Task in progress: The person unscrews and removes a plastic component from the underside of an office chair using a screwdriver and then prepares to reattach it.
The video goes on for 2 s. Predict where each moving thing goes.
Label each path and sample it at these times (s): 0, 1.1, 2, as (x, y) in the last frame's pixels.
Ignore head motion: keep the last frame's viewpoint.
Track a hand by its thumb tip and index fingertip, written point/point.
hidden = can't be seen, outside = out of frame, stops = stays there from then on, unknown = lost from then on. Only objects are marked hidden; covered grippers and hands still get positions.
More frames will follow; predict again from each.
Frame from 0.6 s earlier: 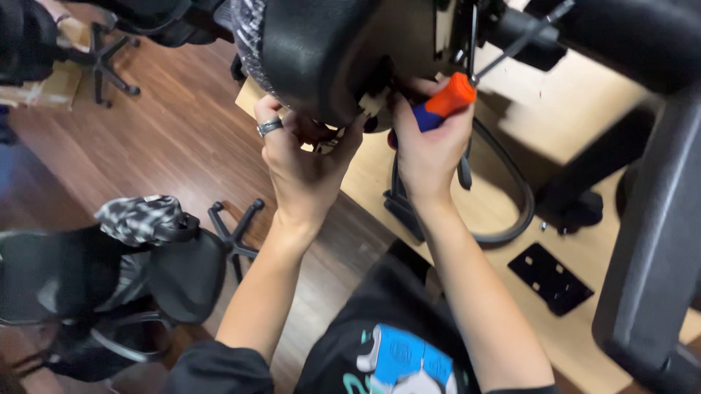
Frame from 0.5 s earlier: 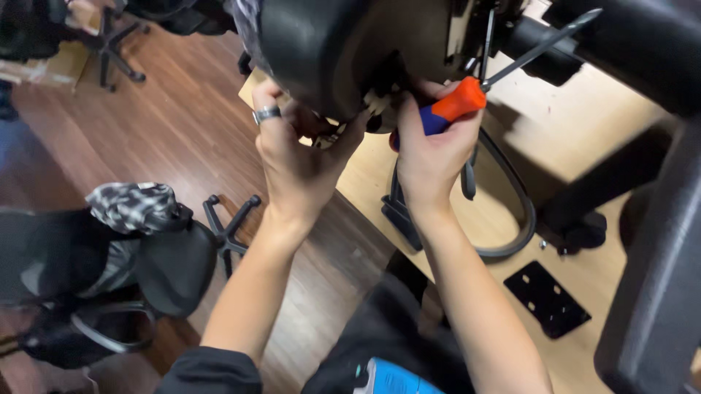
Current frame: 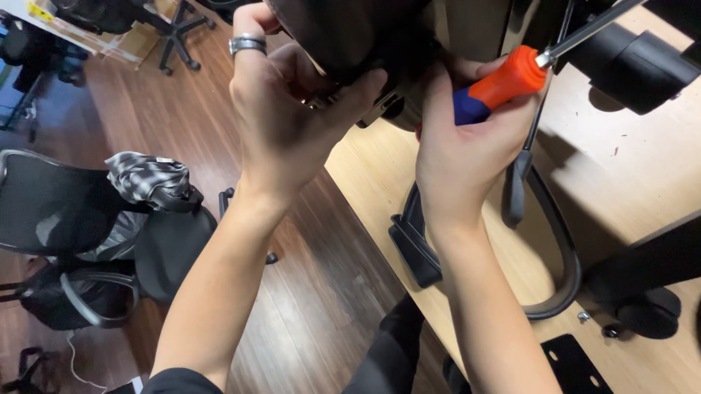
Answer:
orange and blue screwdriver: (522, 70) (507, 77) (477, 250)
left hand: (376, 71)/(303, 13) (378, 57)/outside (401, 77)/(336, 10)
right hand: (441, 70)/(478, 75) (436, 58)/(466, 62) (464, 259)/(483, 250)

